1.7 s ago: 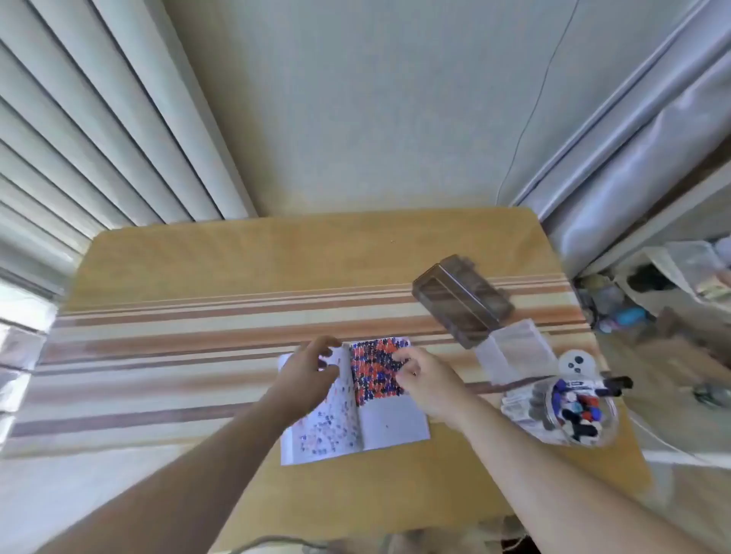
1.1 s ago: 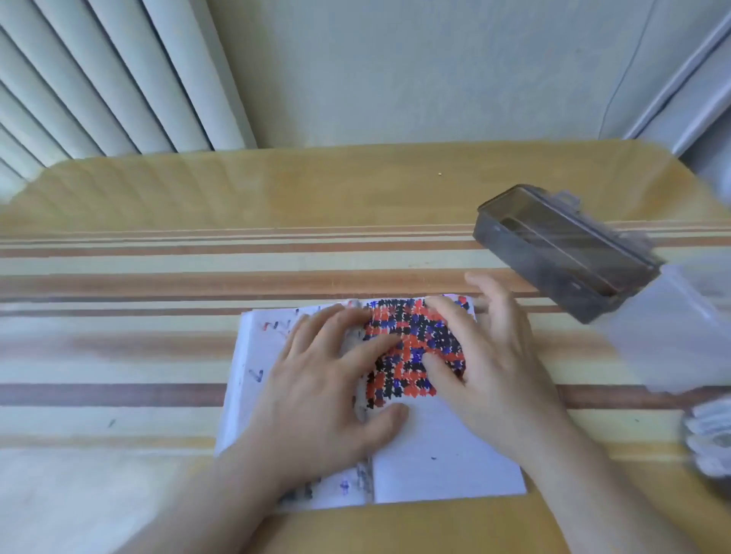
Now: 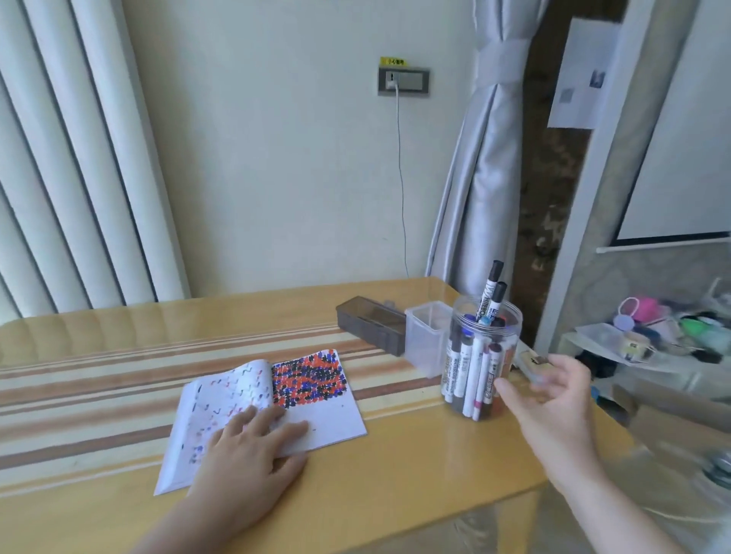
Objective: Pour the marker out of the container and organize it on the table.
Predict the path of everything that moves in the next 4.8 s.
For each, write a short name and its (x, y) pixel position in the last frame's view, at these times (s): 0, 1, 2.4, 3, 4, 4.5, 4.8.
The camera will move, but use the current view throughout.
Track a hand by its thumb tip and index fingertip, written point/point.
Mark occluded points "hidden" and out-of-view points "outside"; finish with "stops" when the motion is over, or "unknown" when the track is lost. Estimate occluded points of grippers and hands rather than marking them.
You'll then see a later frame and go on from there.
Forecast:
clear plastic jar: (480, 360) (280, 355) (289, 345) (296, 349) (297, 350) (282, 349) (228, 329)
bunch of assorted markers: (475, 366) (277, 361) (263, 366) (271, 369) (269, 364) (264, 363) (200, 354)
black-capped whiteboard marker: (490, 288) (230, 344) (190, 345) (211, 309) (177, 420) (150, 372) hidden
black-capped whiteboard marker: (492, 304) (492, 304) (492, 304) (492, 304) (188, 436) (157, 387) hidden
left hand: (305, 452)/(308, 421) (221, 350)/(223, 335) (214, 362)/(231, 346) (207, 305)/(200, 292) (149, 421)/(142, 423) (146, 370)/(142, 380) (143, 350)/(156, 326)
right hand: (497, 387)/(541, 359) (280, 385)/(256, 320) (303, 369)/(252, 320) (305, 370)/(266, 316) (307, 383)/(269, 319) (298, 376)/(259, 320) (237, 357)/(184, 311)

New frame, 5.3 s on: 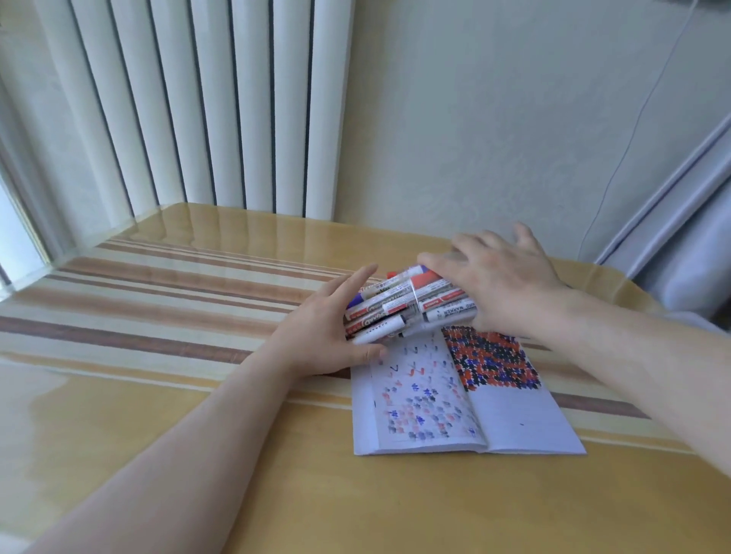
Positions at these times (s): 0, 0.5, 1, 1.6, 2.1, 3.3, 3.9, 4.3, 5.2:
clear plastic jar: (463, 291) (497, 298) (553, 302) (605, 273) (613, 299) outside outside stops
bunch of assorted markers: (400, 306) (407, 319) (395, 345) (367, 329) (388, 342) (387, 334) (407, 337) (388, 317) (346, 296)
left hand: (388, 353)/(374, 264) (403, 359)/(389, 278) (443, 282)/(433, 265) (540, 384)/(533, 343) (347, 261)/(329, 247) (500, 392)/(506, 341) (452, 388)/(434, 299) (398, 331)/(397, 291) (425, 347)/(434, 301)
right hand: (472, 327)/(422, 253) (506, 333)/(458, 261) (570, 326)/(518, 265) (619, 270)/(546, 246) (625, 294)/(552, 260) outside (471, 405)/(452, 297) (421, 336)/(408, 297) (413, 262)/(411, 262)

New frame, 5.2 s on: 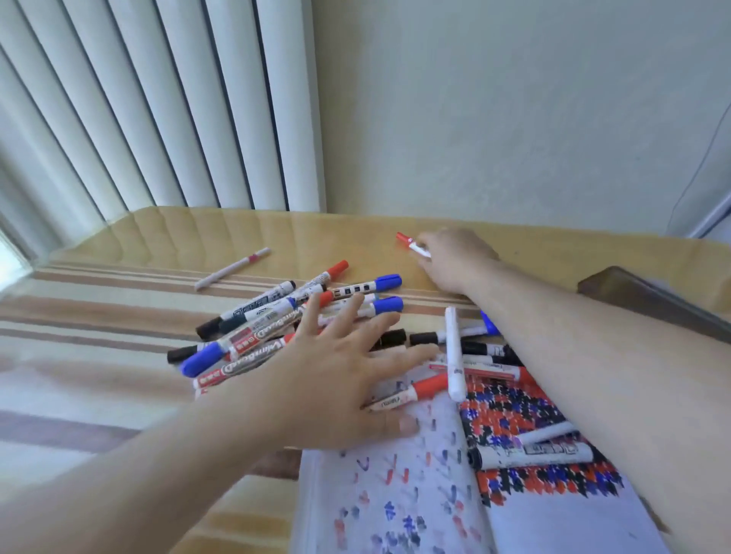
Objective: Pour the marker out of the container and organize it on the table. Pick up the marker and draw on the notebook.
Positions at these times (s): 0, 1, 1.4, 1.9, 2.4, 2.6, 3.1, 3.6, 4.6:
bunch of assorted markers: (303, 337) (277, 347) stops
white marker with black cap: (535, 456) (535, 456) (535, 456) (535, 456) (535, 456) (535, 456) (565, 482) (590, 527) (683, 526)
thin white marker with purple band: (545, 433) (545, 433) (545, 433) (545, 433) (545, 433) (545, 433) (557, 440) (605, 513) (605, 513)
thin white marker with pink band: (233, 268) (233, 268) (173, 208) (248, 256) (264, 255) (244, 266) stops
left hand: (419, 421)/(436, 338) (226, 258)/(213, 246) (194, 232)/(172, 208) (239, 253)/(257, 256) (283, 262)/(278, 242) (345, 316)/(347, 284) (554, 499)/(524, 460) (565, 514)/(542, 486) (610, 547)/(558, 511)
right hand: (421, 260)/(420, 259) (414, 283)/(422, 253) (414, 282)/(421, 251) (412, 283)/(417, 251) (403, 258)/(417, 259) (442, 242)/(449, 251) (578, 437)/(568, 436) (597, 516)/(560, 485) (614, 518)/outside

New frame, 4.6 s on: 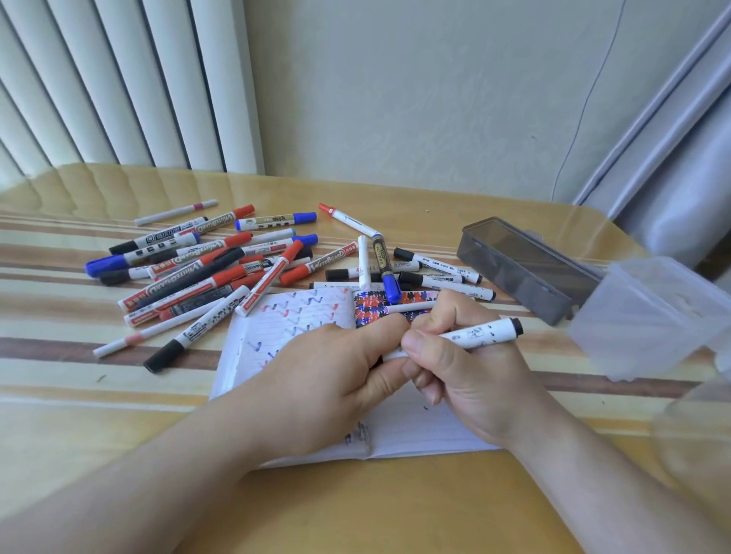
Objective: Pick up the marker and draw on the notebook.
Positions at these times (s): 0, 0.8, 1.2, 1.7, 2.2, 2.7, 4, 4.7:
white marker with black cap: (457, 340) (478, 334) (452, 333) (449, 337) (446, 339) (452, 335) (435, 317) (371, 336)
left hand: (415, 360)/(401, 359) (372, 397)/(379, 348) (373, 395)/(375, 348) (374, 394)/(376, 347) (374, 393)/(376, 349) (374, 394)/(376, 349) (366, 342)/(363, 326) (391, 375)/(386, 348)
right hand: (411, 334)/(440, 348) (419, 353)/(442, 346) (398, 345)/(423, 349) (394, 348)/(424, 353) (393, 353)/(425, 355) (400, 344)/(429, 352) (454, 295)/(412, 318) (378, 356)/(395, 348)

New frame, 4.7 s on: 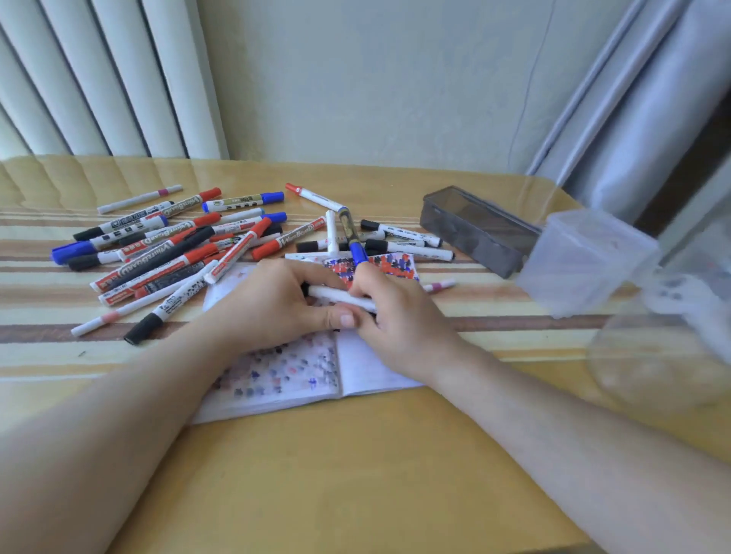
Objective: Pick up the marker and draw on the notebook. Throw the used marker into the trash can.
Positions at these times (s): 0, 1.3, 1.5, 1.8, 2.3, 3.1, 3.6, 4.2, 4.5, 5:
white marker with black cap: (340, 297) outside hidden hidden hidden hidden hidden hidden hidden hidden
thin white marker with purple band: (434, 287) (434, 287) (434, 287) (436, 292) (424, 231) (419, 282) (458, 263) (412, 306) (408, 311) (414, 305)
left hand: (357, 322)/(352, 301) outside unknown
right hand: (346, 311)/(361, 302) outside unknown

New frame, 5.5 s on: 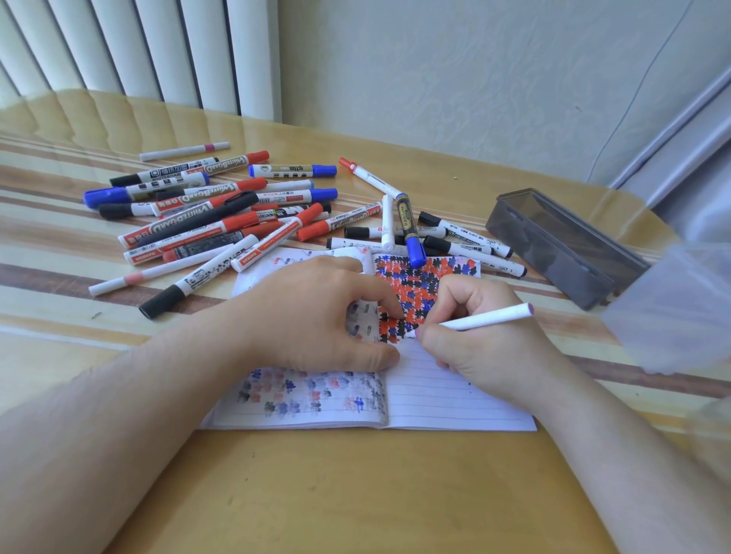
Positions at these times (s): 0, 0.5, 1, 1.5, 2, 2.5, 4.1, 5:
thin white marker with purple band: (473, 321) (453, 284) (448, 289) (421, 302) (406, 299) (386, 311) hidden hidden
plain white marker: (387, 223) (387, 223) (387, 223) (387, 223) (387, 223) (387, 223) (387, 223) (408, 216)
left hand: (401, 353)/(405, 303) (385, 291)/(376, 278) (389, 298)/(383, 282) (407, 294)/(404, 283) (425, 339)/(396, 311) (452, 385)/(456, 377) (656, 463)/(682, 461) (378, 234)/(385, 210)
right hand: (420, 332)/(443, 332) (486, 280)/(444, 280) (486, 276)/(428, 287) (417, 308)/(421, 304) (387, 312)/(411, 309) (488, 383)/(464, 368) outside (452, 272)/(448, 228)

